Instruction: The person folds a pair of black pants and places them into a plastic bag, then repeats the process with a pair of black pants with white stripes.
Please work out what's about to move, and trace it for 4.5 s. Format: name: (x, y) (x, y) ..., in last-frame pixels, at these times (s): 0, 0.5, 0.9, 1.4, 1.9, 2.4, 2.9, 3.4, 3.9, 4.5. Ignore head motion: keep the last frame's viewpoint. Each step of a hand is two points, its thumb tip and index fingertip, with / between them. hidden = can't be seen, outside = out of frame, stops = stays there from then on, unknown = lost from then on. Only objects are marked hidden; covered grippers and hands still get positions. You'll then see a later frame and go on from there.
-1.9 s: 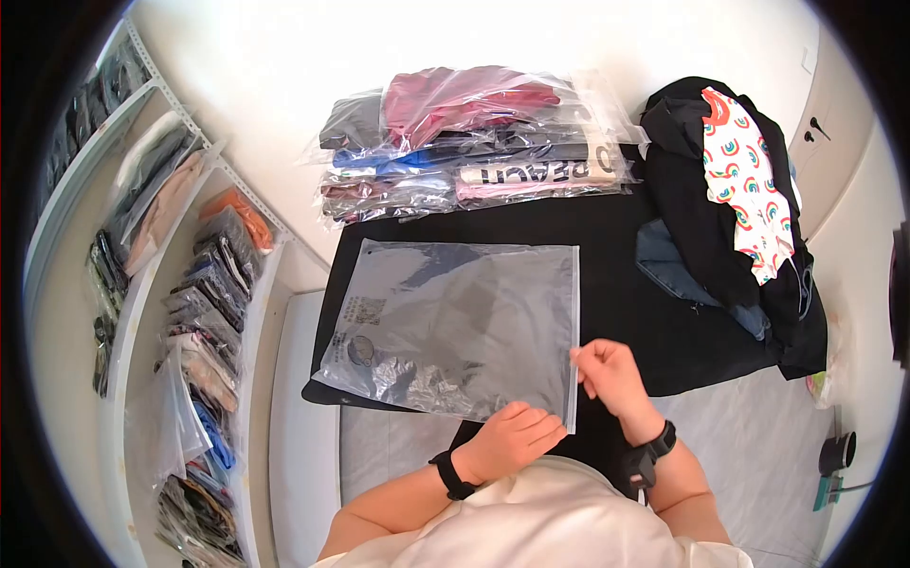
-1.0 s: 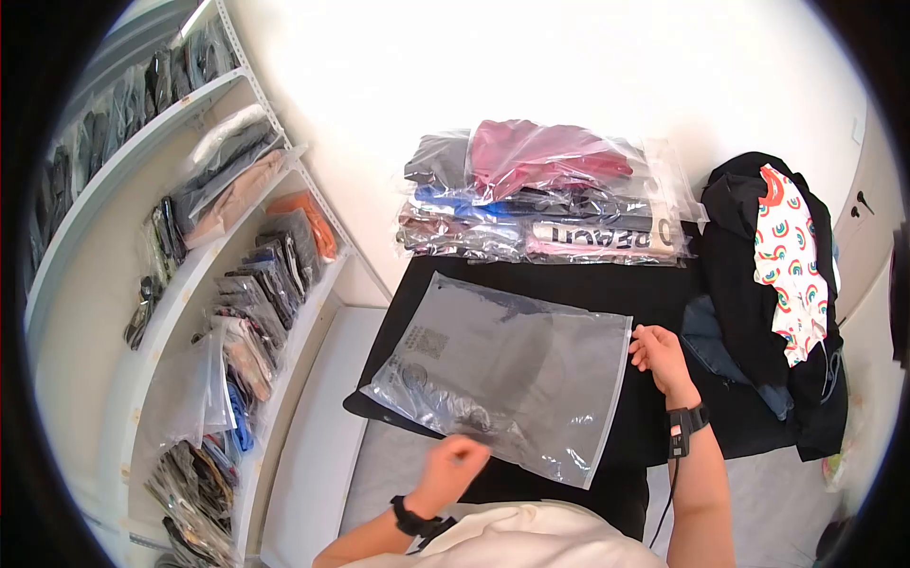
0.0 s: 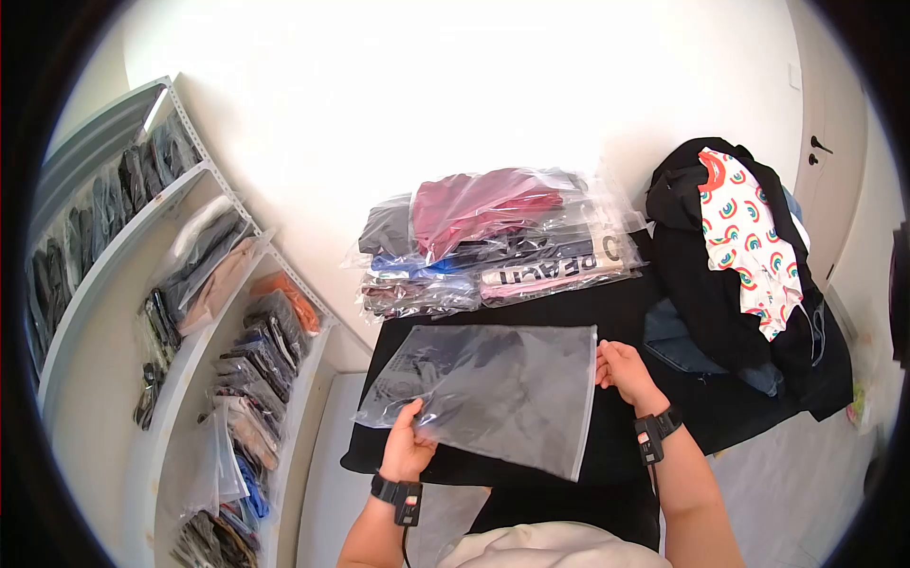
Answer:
clear zip bag with folded black pants: (491, 390) (461, 332) (443, 207) stops
empty clear plastic bag: hidden hidden hidden hidden hidden hidden (199, 477) (198, 472) (189, 474) (391, 406)
left hand: (418, 402)/(421, 405) (327, 319)/(339, 308) (392, 253)/(396, 257) (379, 244)/(364, 242) (420, 388)/(424, 379) (386, 437)/(386, 434) (249, 495)/(236, 495) (218, 497)/(210, 498) (211, 456)/(195, 448) (531, 462)/(516, 405)
right hand: (601, 343)/(592, 358) (619, 329)/(597, 351) (618, 326)/(597, 351) (609, 331)/(594, 353) (597, 342)/(590, 359) (593, 347)/(591, 358) (606, 338)/(604, 348) (603, 342)/(603, 353) (586, 359)/(582, 363) (589, 356)/(578, 376)

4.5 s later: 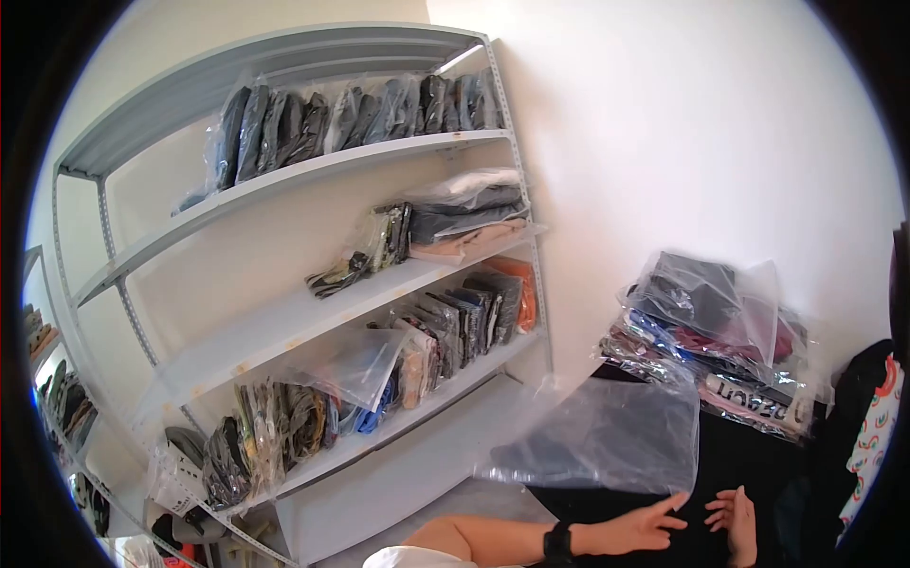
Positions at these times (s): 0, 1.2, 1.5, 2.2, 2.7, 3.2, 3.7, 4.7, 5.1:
empty clear plastic bag: (604, 437) (652, 484) (648, 488) (658, 485) (675, 485) (665, 483) (662, 498) (662, 501) (655, 491)
left hand: (663, 542)/(683, 493) (538, 471)/(528, 453) (536, 469)/(531, 471) (581, 431)/(598, 402) (548, 447)/(583, 411) (596, 378)/(606, 366) (619, 393)/(620, 379) (563, 471)/(554, 472) (542, 437)/(534, 437)
right hand: (743, 487)/(723, 499) (733, 497)/(737, 492) (731, 503)/(734, 496) (738, 499)/(740, 495) (755, 487)/(756, 478) (766, 487)/(762, 487) (783, 483)/(781, 477) (759, 493)/(763, 487) (747, 494)/(751, 485)

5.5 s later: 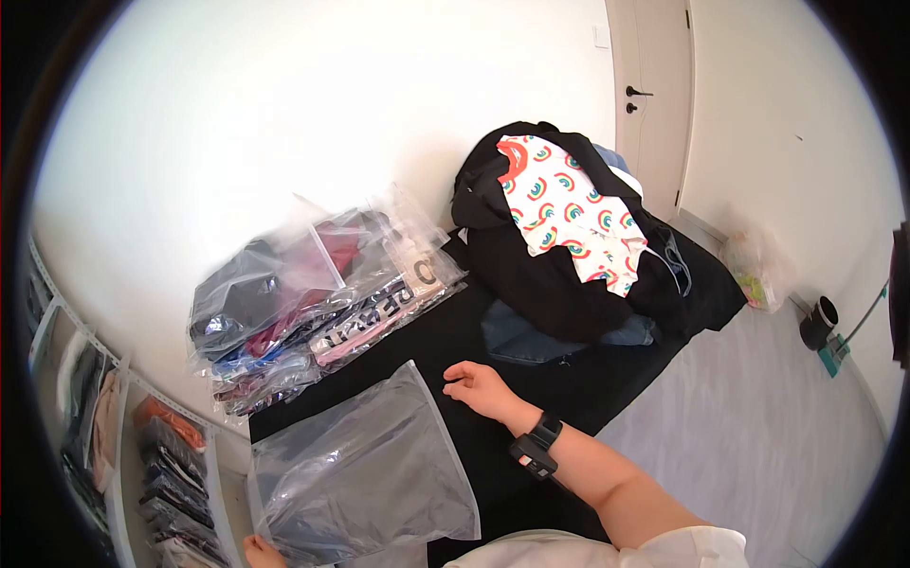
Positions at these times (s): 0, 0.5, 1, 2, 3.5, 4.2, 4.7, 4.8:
white rainbow-print garment: (569, 210) (569, 210) (569, 210) (569, 210) (699, 229) (700, 276) stops
black shirt with small logo: (486, 196) (486, 196) (486, 196) (486, 196) (486, 196) (545, 182) (573, 166) (617, 166)
left hand: (257, 535)/(256, 536) (345, 517)/(322, 493) (385, 500)/(371, 484) (384, 512)/(378, 504) (379, 502)/(373, 493) stops
right hand: (448, 388)/(445, 375) (445, 390)/(444, 388) (510, 345)/(516, 323) (538, 326)/(545, 326) (690, 197)/(693, 196) (517, 225)/(522, 187) (633, 146)/(635, 137) (674, 146)/(677, 136)

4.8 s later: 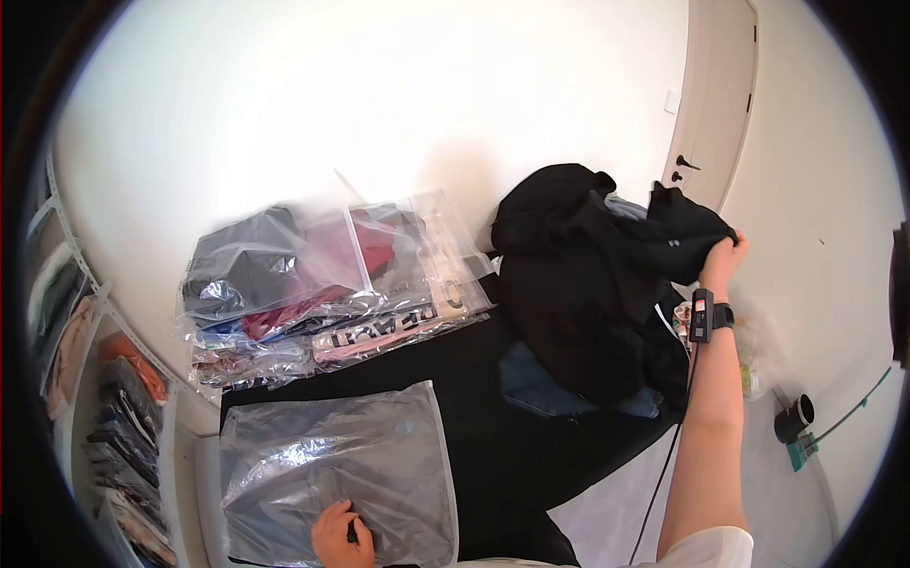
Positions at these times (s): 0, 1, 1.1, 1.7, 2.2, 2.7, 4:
black shirt with small logo: (668, 241) (702, 318) stops
black pants with white stripes: (569, 312) (556, 279) (569, 278) (395, 429) (465, 440) (500, 426) (422, 487)
left hand: (359, 522)/(355, 515) (358, 523)/(354, 518) (356, 523)/(352, 519) (350, 527)/(325, 498) (308, 531)/(278, 495) (352, 513)/(355, 459) (217, 501)/(206, 487)
right hand: (726, 237)/(730, 228) (576, 210)/(571, 206) (625, 175)/(612, 166) (351, 342)/(277, 348) (537, 387)/(534, 381) (617, 372)/(620, 375) (606, 414)/(593, 416)

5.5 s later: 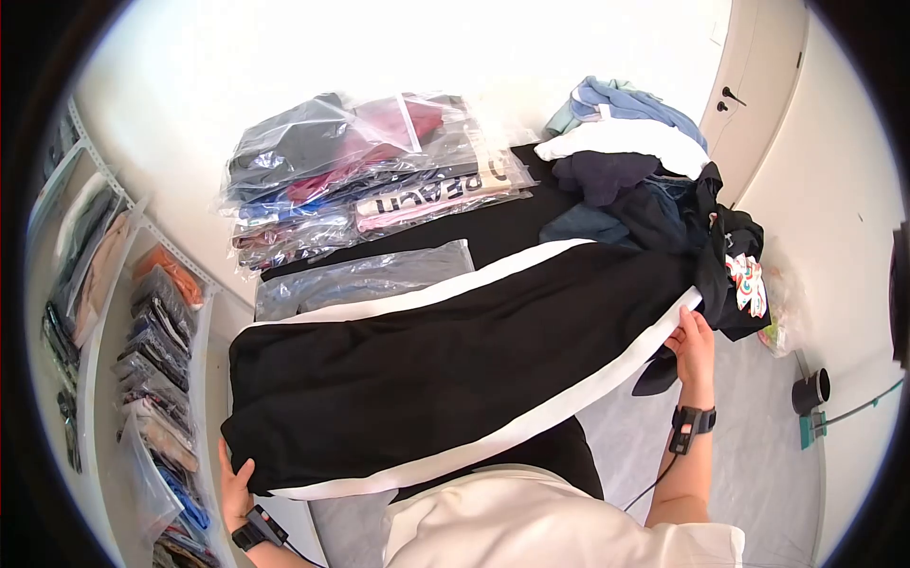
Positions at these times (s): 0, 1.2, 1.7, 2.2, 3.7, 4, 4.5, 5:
black pants with white stripes: (455, 372) (379, 394) (379, 377) (366, 316) (482, 346) (509, 336) (506, 346) (481, 365)
left hand: (252, 464)/(226, 434) (152, 488)/(160, 445) (128, 397)/(139, 378) (143, 338)/(150, 322) (342, 368)/(340, 360) (327, 393)/(323, 385) (334, 428)/(320, 419) (302, 452)/(281, 442)
right hand: (686, 307)/(677, 313) (760, 286)/(747, 278) (727, 211)/(719, 200) (725, 184)/(714, 172) (635, 345)/(633, 331) (664, 335)/(662, 323) (670, 309)/(663, 289) (713, 228)/(710, 211)

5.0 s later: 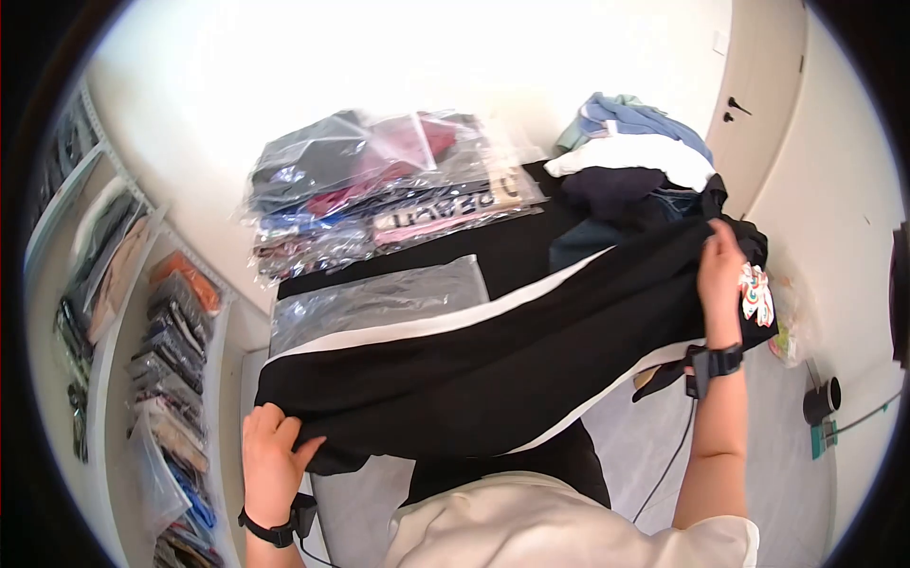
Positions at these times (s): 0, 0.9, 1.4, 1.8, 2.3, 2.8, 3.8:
black pants with white stripes: (491, 369) (487, 300) (439, 323) (399, 333) (407, 337) (303, 289) (434, 345)
left hand: (317, 449)/(298, 438) (289, 292)/(258, 251) (286, 407)/(255, 400) (340, 395)/(336, 390) (273, 381)/(268, 377) (187, 362)/(187, 341) (257, 437)/(244, 435)
right hand: (714, 237)/(711, 222) (723, 184)/(732, 176) (516, 343)/(507, 314) (344, 439)/(313, 364) (325, 420)/(306, 388) (352, 27)/(323, 53) (307, 508)/(265, 489)

